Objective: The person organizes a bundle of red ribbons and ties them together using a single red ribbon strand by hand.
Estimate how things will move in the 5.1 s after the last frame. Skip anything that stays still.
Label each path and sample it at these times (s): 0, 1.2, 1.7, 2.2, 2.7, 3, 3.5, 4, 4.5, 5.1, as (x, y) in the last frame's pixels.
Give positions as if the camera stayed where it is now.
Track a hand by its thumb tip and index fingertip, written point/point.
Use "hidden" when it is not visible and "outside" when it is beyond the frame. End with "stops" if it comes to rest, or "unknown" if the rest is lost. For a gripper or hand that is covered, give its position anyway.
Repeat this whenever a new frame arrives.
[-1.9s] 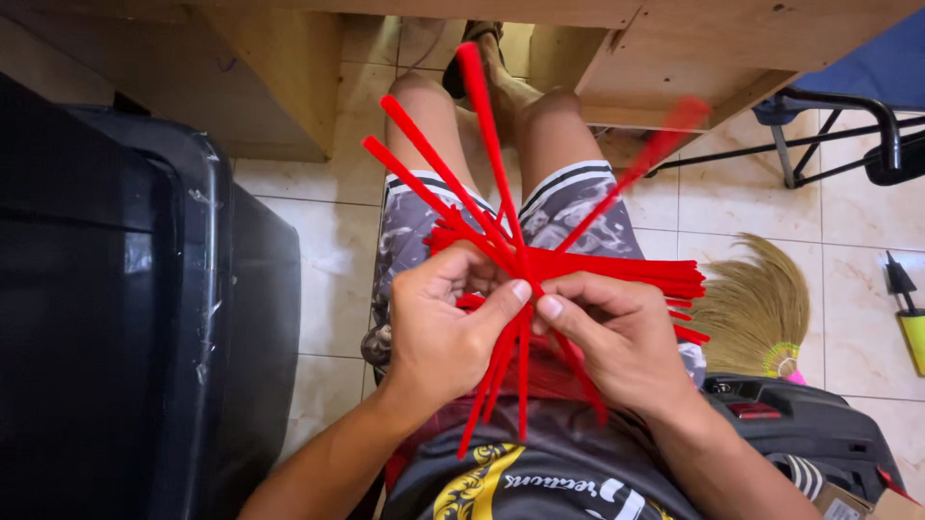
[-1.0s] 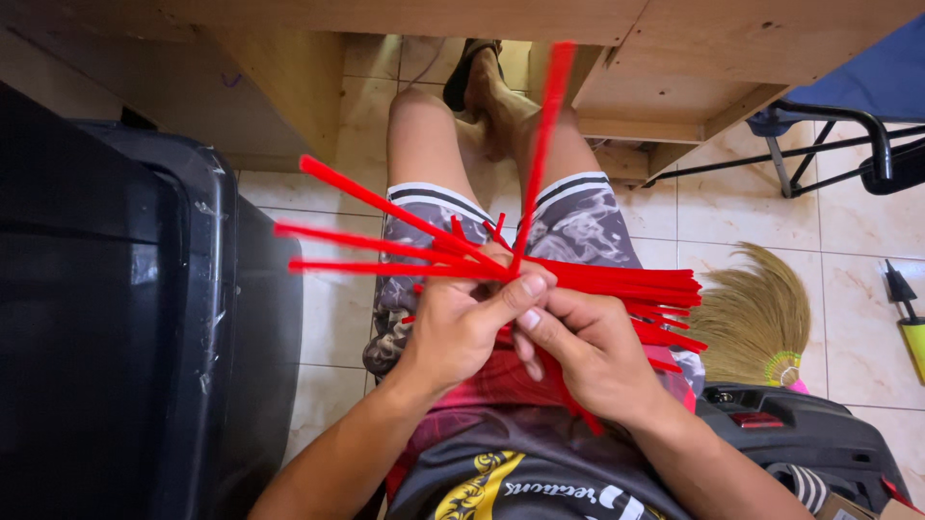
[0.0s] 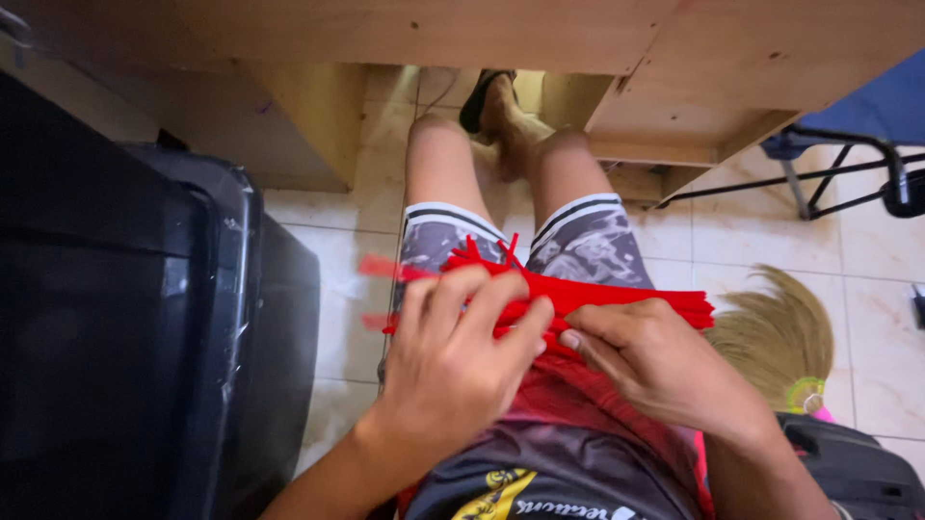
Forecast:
small twisted bunch of red pipe cleaners: (546, 311) (538, 329) (534, 321) (539, 326) (533, 351) (533, 344) (527, 333) (522, 318) (512, 305) (509, 297)
left hand: (540, 324)/(542, 306) (541, 301)/(529, 307) (531, 275)/(529, 294) (541, 293)/(546, 284) (537, 310)/(541, 319) (525, 293)/(522, 314) (508, 275)/(511, 297) (487, 265)/(497, 278) (463, 250)/(475, 269) (452, 239)/(454, 255)
right hand: (561, 340)/(597, 358) (544, 325)/(534, 332) (520, 324)/(541, 354) (519, 323)/(518, 354) (512, 359)/(510, 382) (532, 340)/(518, 349) (521, 363)/(509, 389) (524, 358)/(504, 370) (536, 350)/(551, 392) (562, 336)/(570, 377)

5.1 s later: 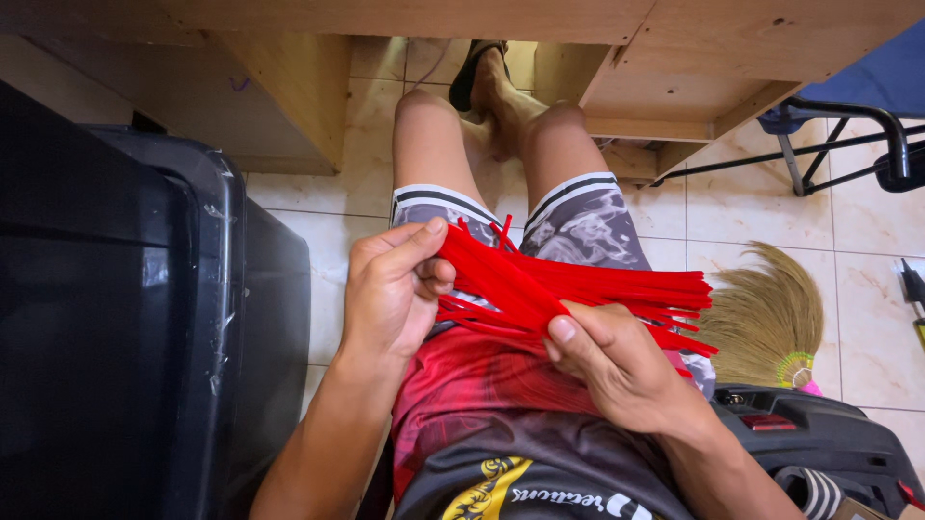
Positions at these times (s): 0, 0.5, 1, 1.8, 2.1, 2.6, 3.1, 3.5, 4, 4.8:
small twisted bunch of red pipe cleaners: (503, 283) (509, 286) (530, 297) (571, 364) (560, 361) (559, 343) (568, 330) (576, 356) (542, 337) (570, 378)
left hand: (442, 223)/(444, 240) (450, 226)/(444, 235) (485, 243)/(492, 261) (554, 370)/(558, 351) (560, 363)/(556, 352) (540, 339)/(538, 341) (538, 319)/(545, 318) (571, 358)/(578, 344) (510, 319)/(520, 341) (559, 412)/(575, 389)
right hand: (558, 323)/(566, 365) (567, 318)/(567, 366) (579, 333)/(582, 381) (611, 339)/(586, 393) (569, 351)/(588, 387) (613, 345)/(608, 366) (600, 347)/(608, 355) (557, 361)/(564, 355) (550, 335)/(568, 345) (601, 379)/(594, 379)

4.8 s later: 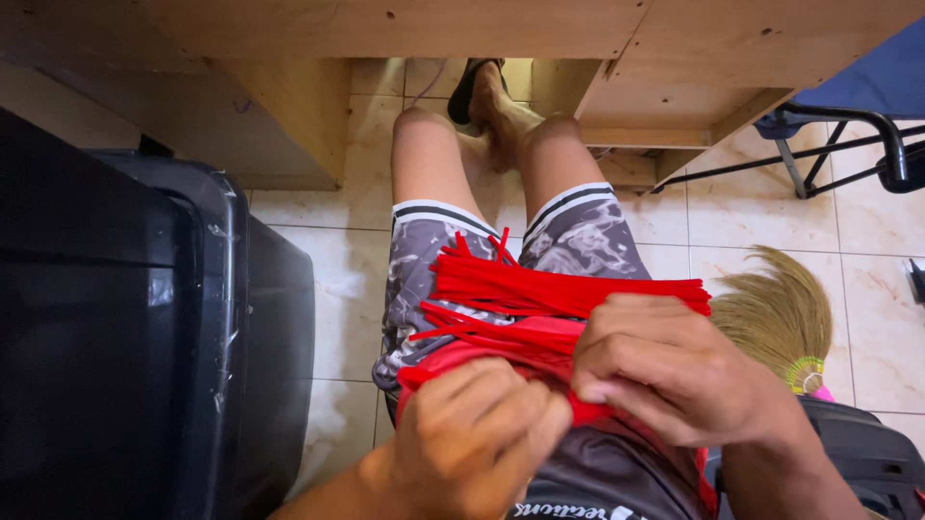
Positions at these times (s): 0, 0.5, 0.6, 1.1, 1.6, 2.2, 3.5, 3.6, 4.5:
small twisted bunch of red pipe cleaners: (561, 393) (573, 354) (575, 377) (551, 356) (555, 348) (559, 345) (557, 400) (559, 392) (554, 401)
left hand: (548, 427)/(566, 403) (559, 364)/(559, 361) (557, 386)/(559, 377) (549, 356)/(550, 351) (544, 349)/(553, 342) (545, 352)/(550, 329) (595, 424)/(568, 390) (589, 400)/(566, 389) (584, 415)/(579, 385)
right hand: (591, 393)/(586, 393) (582, 371)/(588, 378) (573, 389)/(581, 376) (594, 355)/(626, 324) (579, 375)/(561, 359) (574, 349)/(571, 312) (593, 373)/(592, 351) (595, 377)/(594, 352) (595, 385)/(587, 370)

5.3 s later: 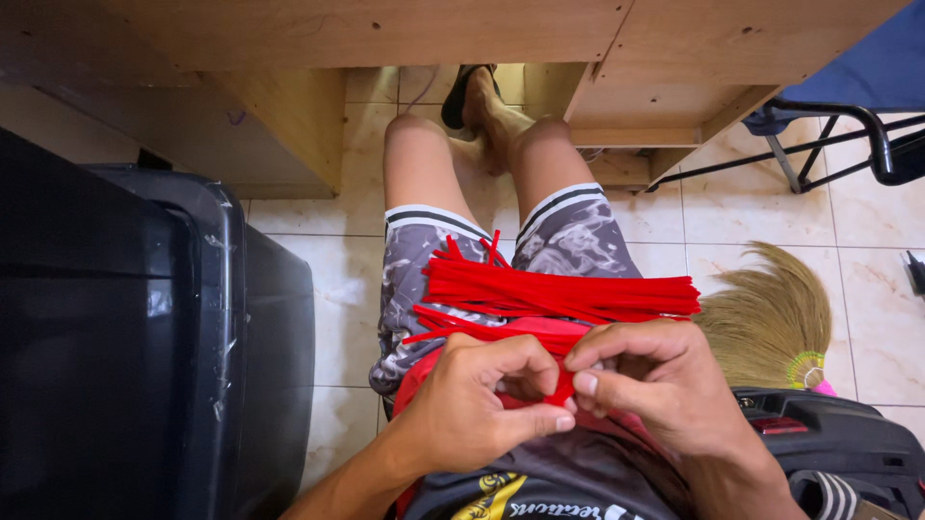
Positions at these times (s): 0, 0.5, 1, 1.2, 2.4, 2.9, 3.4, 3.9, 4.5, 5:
small twisted bunch of red pipe cleaners: (552, 390) (559, 347) (561, 346) (566, 349) (576, 385) (553, 350) (552, 363) (550, 355) (548, 357) (563, 362)
left hand: (577, 420)/(548, 400) (560, 359)/(552, 336) (552, 355)/(548, 346) (554, 360)/(550, 349) (572, 393)/(564, 383) (527, 349)/(537, 351) (548, 369)/(546, 360) (544, 364)/(542, 353) (545, 365)/(545, 355) (558, 373)/(552, 366)
right hand: (575, 382)/(569, 371) (585, 346)/(586, 331) (617, 344)/(613, 322) (608, 358)/(608, 341) (595, 357)/(594, 368) (575, 329)/(576, 341) (562, 371)/(555, 350) (576, 362)/(564, 339) (585, 356)/(579, 331) (580, 358)/(580, 390)

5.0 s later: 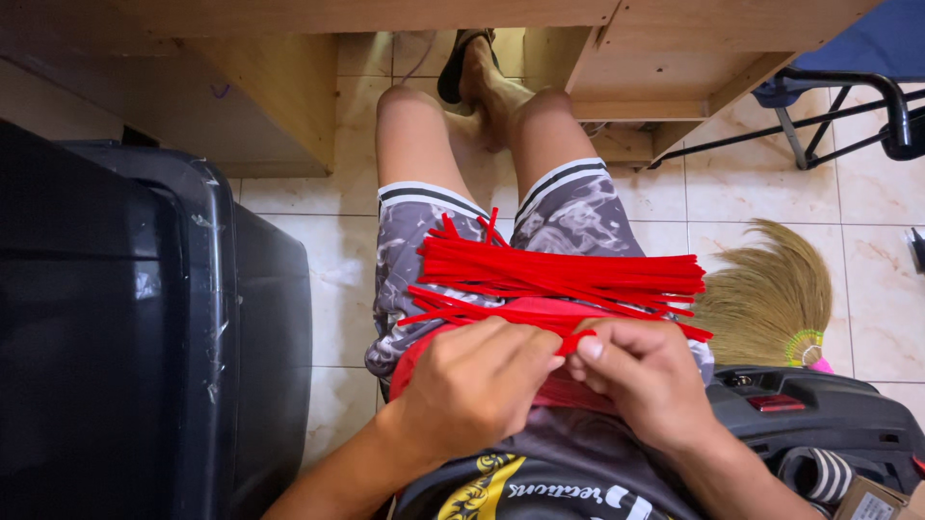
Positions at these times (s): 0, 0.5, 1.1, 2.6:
small twisted bunch of red pipe cleaners: (564, 345) (557, 353) (527, 231) (573, 296)
left hand: (558, 358)/(552, 351) (551, 358)/(549, 354) (553, 322)/(545, 300) (556, 359)/(518, 373)
right hand: (580, 341)/(580, 373) (575, 363)/(573, 344) (575, 326)/(571, 313) (558, 316)/(552, 323)

